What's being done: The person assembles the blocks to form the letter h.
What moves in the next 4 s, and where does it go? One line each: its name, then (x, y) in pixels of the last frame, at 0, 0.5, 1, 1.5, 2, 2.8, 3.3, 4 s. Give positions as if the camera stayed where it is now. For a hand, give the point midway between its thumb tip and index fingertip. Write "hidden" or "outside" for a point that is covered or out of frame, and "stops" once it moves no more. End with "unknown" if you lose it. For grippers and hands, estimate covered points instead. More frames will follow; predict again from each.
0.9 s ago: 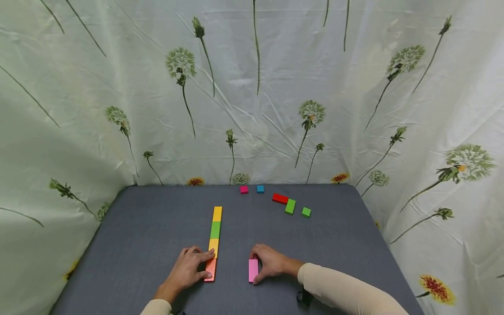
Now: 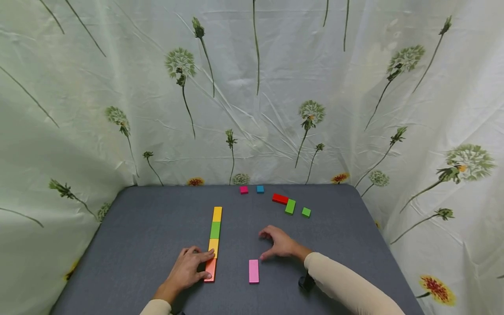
green rectangular block: (291, 207) (291, 207) (290, 206) (290, 209) (276, 219) (256, 240) (253, 247) (253, 249)
right hand: (257, 249) (285, 210) (289, 208) (287, 211) (273, 222) (251, 244) (248, 250) (248, 251)

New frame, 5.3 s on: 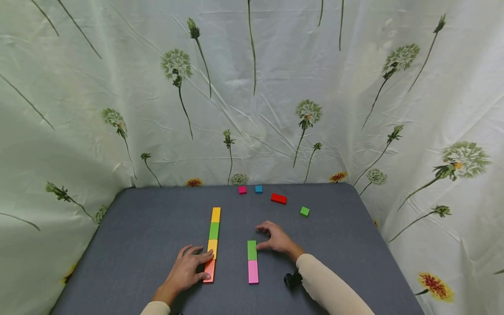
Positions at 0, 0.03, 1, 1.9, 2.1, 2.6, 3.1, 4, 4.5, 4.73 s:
red rectangular block: (279, 199) (279, 199) (278, 198) (272, 206) (269, 209) (257, 219) (248, 226) (232, 234) (228, 234) (228, 235)
right hand: (253, 239) (255, 236) (277, 201) (272, 208) (269, 212) (256, 221) (246, 228) (229, 236) stops

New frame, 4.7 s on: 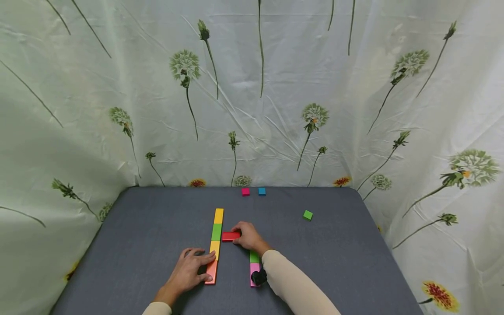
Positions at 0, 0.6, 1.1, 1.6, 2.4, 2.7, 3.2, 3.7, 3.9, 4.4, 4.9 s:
right hand: (229, 239) (227, 239) (227, 239) (227, 239) (258, 221) (282, 214) (302, 213) (302, 214) (303, 216) (306, 217) (302, 218)

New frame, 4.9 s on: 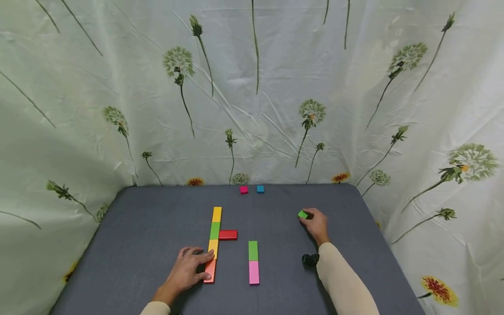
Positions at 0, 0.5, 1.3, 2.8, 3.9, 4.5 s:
small green square block: (302, 214) (283, 217) (256, 225) (241, 234) stops
right hand: (300, 216) (280, 220) (251, 228) (237, 237) (247, 221) (257, 192)

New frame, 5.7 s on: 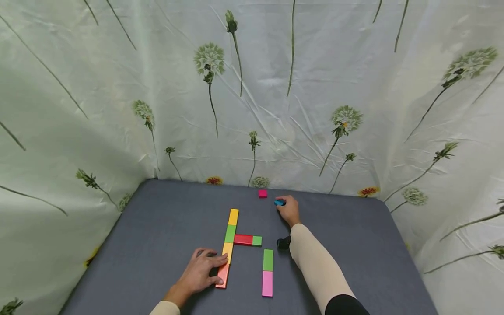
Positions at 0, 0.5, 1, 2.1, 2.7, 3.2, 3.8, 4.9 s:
small blue square block: (279, 203) (277, 212) (275, 224) (271, 241) stops
right hand: (274, 203) (274, 212) (271, 224) (267, 242) stops

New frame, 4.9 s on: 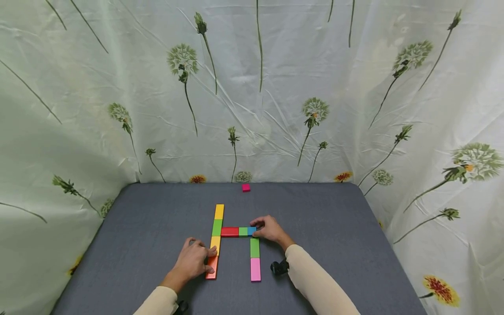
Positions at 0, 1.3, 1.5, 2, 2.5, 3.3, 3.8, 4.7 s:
small magenta square block: (247, 187) (245, 189) (244, 192) (248, 197) (254, 210) (263, 227) stops
right hand: (249, 232) (240, 192) (242, 195) (244, 199) (251, 212) (260, 230) stops

